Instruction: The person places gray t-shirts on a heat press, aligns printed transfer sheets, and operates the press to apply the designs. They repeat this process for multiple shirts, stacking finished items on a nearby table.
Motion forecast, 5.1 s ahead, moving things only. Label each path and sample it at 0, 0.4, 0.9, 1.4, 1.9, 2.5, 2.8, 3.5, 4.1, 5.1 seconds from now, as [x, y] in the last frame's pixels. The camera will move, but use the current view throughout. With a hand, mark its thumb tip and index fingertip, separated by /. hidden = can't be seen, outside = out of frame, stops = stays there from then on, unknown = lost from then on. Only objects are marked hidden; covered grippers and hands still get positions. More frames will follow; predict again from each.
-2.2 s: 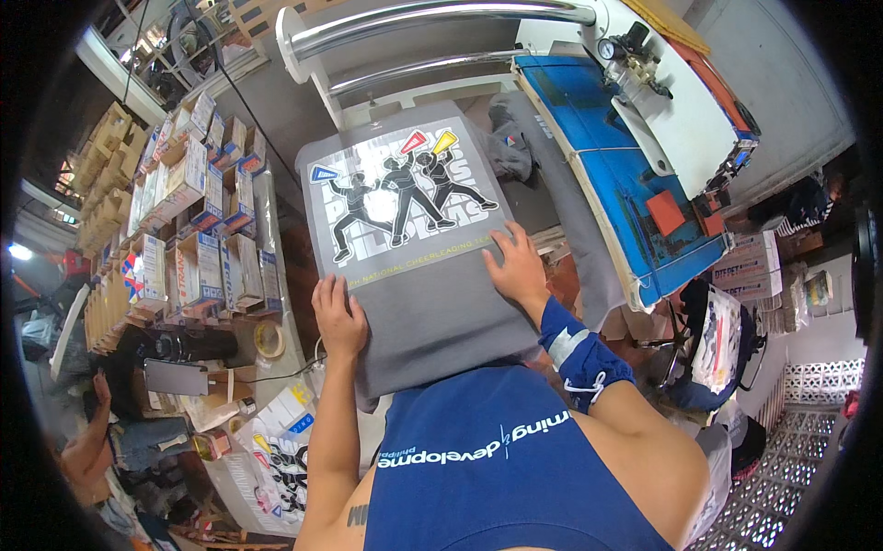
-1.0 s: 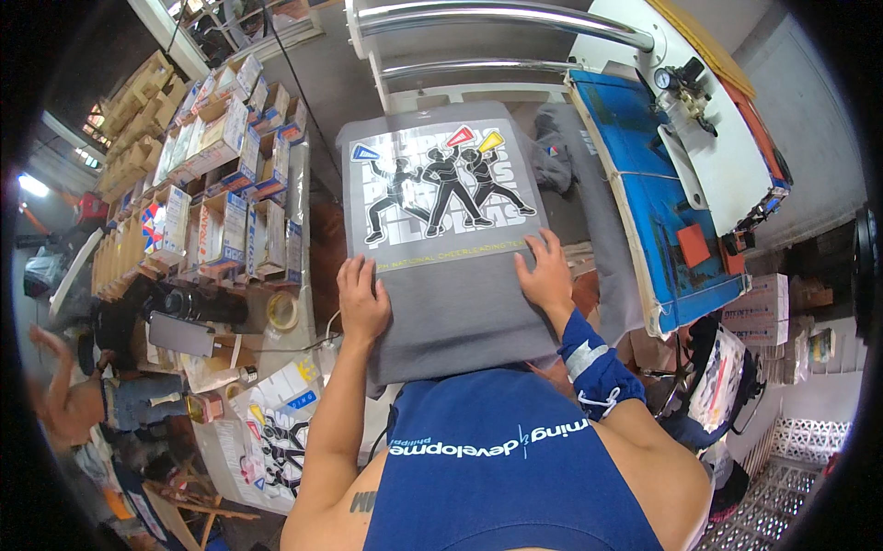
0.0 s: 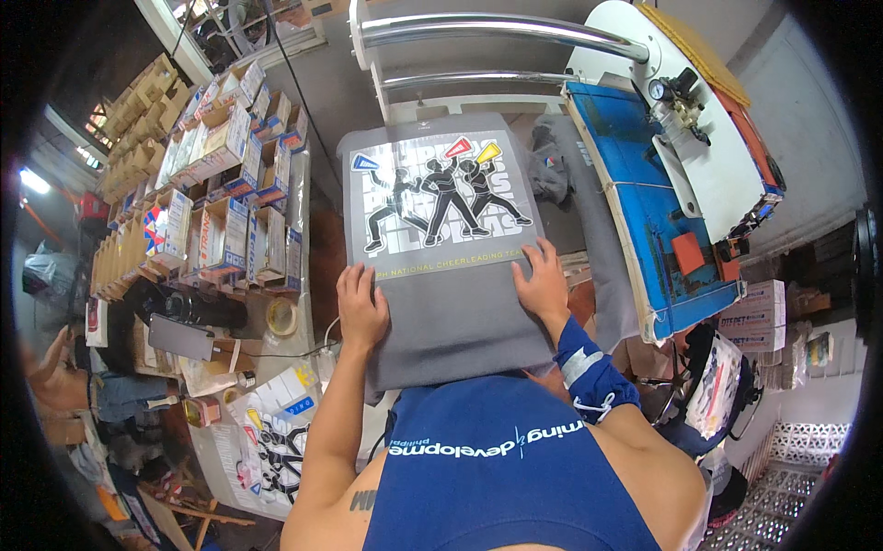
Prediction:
right hand: [516, 267]/[527, 247] [516, 267]/[526, 247] [517, 267]/[527, 248] [517, 268]/[527, 248] [515, 267]/[525, 248] [515, 268]/[526, 249] [516, 267]/[525, 249] [545, 166]/[540, 170] [540, 148]/[540, 146] [544, 144]/[547, 139]

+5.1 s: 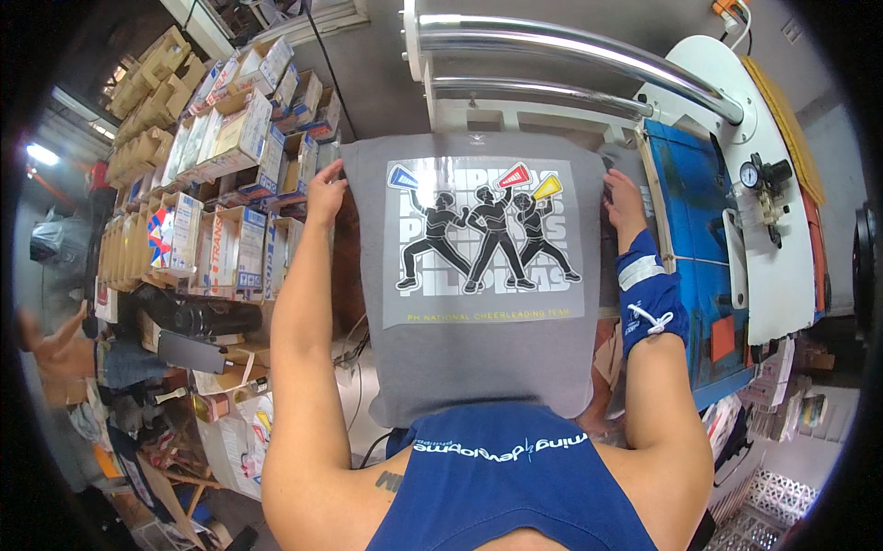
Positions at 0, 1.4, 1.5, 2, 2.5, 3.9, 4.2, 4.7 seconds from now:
gray t-shirt with transfer sheet: [483, 275] [481, 284] [483, 283] [482, 277] [483, 277] [487, 312] [492, 326] [494, 333]
left hand: [341, 182]/[342, 161] [382, 272]/[375, 264] [372, 253]/[368, 252] [370, 186]/[393, 192] [333, 184]/[342, 180] [332, 286]/[331, 268] [395, 337]/[393, 320] [405, 336]/[396, 313]
right hand: [604, 176]/[607, 170] [571, 259]/[575, 259] [583, 229]/[587, 230] [582, 179]/[572, 183] [601, 170]/[596, 166] [613, 283]/[621, 267] [674, 313]/[673, 306] [755, 321]/[759, 324]

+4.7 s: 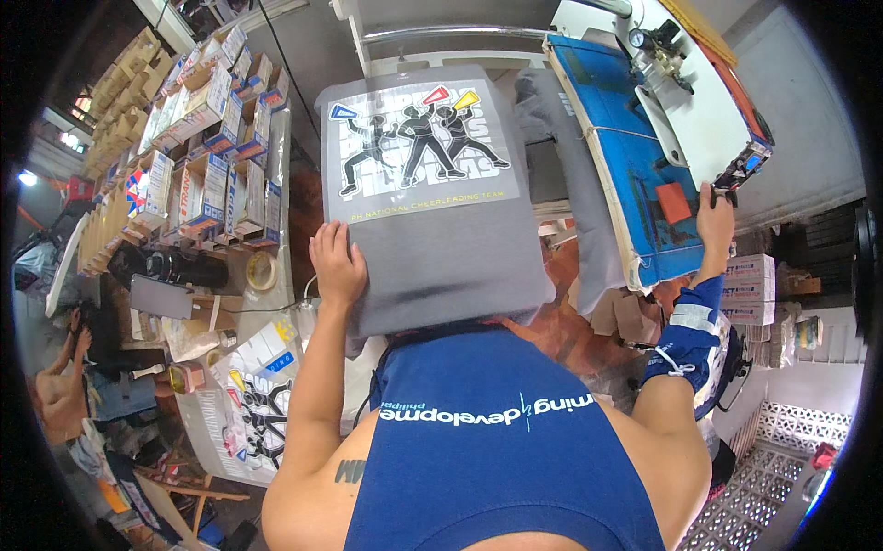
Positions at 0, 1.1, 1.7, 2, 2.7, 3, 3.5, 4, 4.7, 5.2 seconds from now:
gray t-shirt with transfer sheet: [425, 200] [537, 195] stops
blue and white heat press head: [657, 135] [481, 143] [433, 156] [398, 144] stops
gray t-shirt with PHI logo: [582, 193] [582, 193] [582, 193] [582, 193] [670, 228] [640, 341] [583, 441] [634, 383] [691, 285] [640, 141]
left hand: [355, 248]/[344, 225] [322, 339]/[314, 329] [403, 398]/[401, 393] [442, 360]/[439, 357] [630, 303]/[642, 299] [653, 376]/[654, 358] [550, 458]/[542, 445] [574, 424]/[570, 419] [612, 316]/[616, 309] [542, 16]/[531, 9]
right hand: [704, 185]/[712, 195] [474, 211]/[559, 139] [391, 228]/[445, 138] [524, 235]/[541, 201] [738, 357]/[736, 345] [710, 362]/[690, 369] [620, 466]/[616, 454] [717, 370]/[716, 365] [746, 260]/[741, 252] [713, 79]/[710, 76]

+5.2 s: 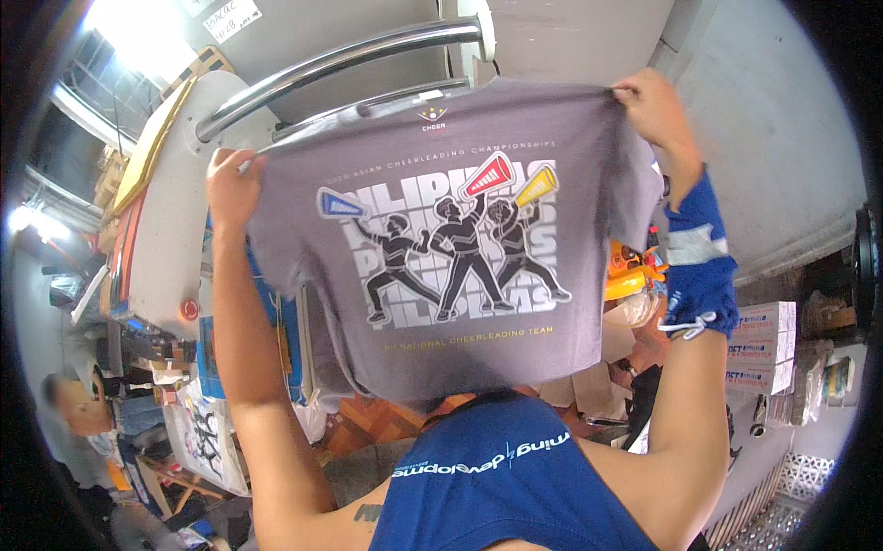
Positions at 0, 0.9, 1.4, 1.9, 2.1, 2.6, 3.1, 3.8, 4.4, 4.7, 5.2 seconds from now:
blue and white heat press head: [186, 262] [186, 262] [186, 262] [186, 262] [186, 262] [186, 262] [186, 262] [186, 262] [209, 297] [245, 304] [343, 319]
gray t-shirt with PHI logo: [448, 248] [468, 299] stops
left hand: [258, 156]/[252, 150] [408, 184]/[401, 171] [380, 331]/[372, 314] [362, 372]/[375, 366] [367, 370]/[384, 369] [370, 371]/[381, 366] [343, 234]/[346, 225] [203, 349]/[203, 337] [201, 360]/[185, 369] [272, 376]/[257, 382] [256, 477]/[252, 474]
right hand: [614, 88]/[615, 84] [472, 173]/[483, 158] [576, 300]/[562, 306] [609, 331]/[603, 339] [603, 331]/[595, 332] [589, 337]/[578, 337] [586, 275]/[580, 271] [583, 387]/[584, 392] [566, 330]/[567, 334] [604, 316]/[610, 310] [329, 353]/[413, 313]

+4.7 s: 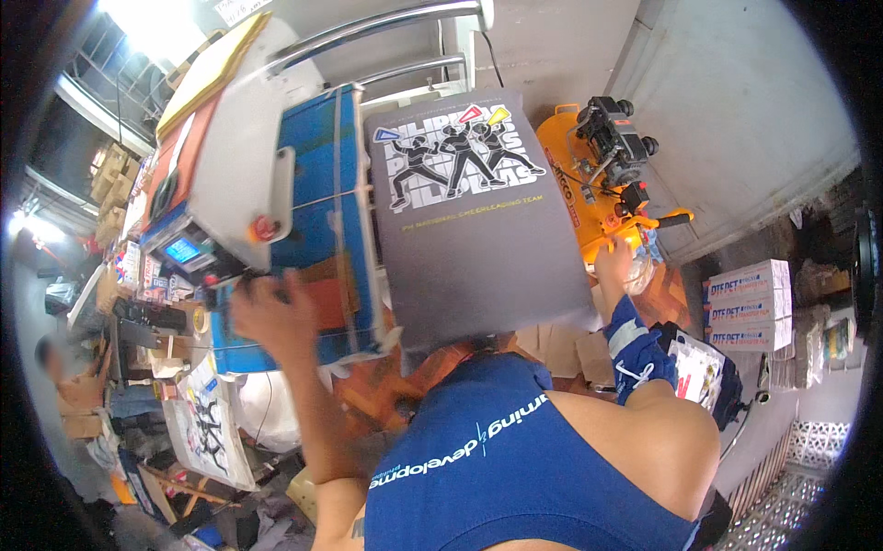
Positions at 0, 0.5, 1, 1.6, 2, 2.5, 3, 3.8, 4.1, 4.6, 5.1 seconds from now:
gray t-shirt with transfer sheet: [330, 256] [330, 256] [330, 256] [279, 267] [256, 297] [252, 288] [205, 433] outside outside outside outside
blue and white heat press head: [269, 207] [392, 189] [468, 158] [446, 162] stops
left hand: [288, 279]/[272, 287] [259, 435]/[255, 431] [291, 430]/[288, 426] [217, 368]/[229, 358] [187, 376]/[197, 374] [158, 369]/[164, 365] [195, 512]/[186, 496] outside outside outside outside
right hand: [601, 243]/[605, 239] [360, 208]/[440, 151] [527, 150]/[577, 132] [466, 213]/[488, 179] [360, 324]/[371, 332] [371, 272]/[378, 289] [164, 284]/[159, 272] outside [337, 495]/[331, 489] [347, 367]/[353, 360] [347, 465]/[352, 454]

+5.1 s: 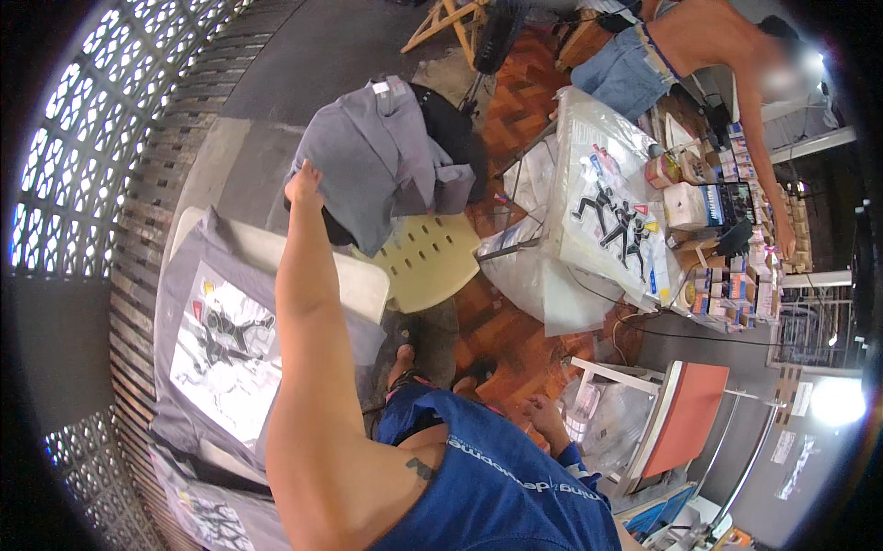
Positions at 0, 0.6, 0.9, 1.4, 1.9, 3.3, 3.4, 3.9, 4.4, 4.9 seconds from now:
plain gray t-shirt: [375, 158] [379, 154] [466, 193] [554, 473] [580, 476] [670, 421] [684, 427] [695, 413] [644, 400] [671, 406]
left hand: [303, 161]/[300, 173] [399, 107]/[395, 107] [507, 305]/[503, 281] [538, 505]/[551, 490] [608, 394]/[617, 399] [696, 332]/[698, 333] [715, 339]/[716, 337] [748, 348]/[747, 343] [721, 341]/[721, 337] [729, 346]/[727, 339]
right hand: [523, 403]/[524, 402] [507, 456]/[509, 454] [511, 419]/[522, 410] [555, 453]/[580, 441] [558, 525]/[563, 529] [633, 498]/[636, 498] [642, 507]/[645, 507] [702, 485]/[700, 487] [678, 470]/[675, 468] [689, 472]/[685, 472]

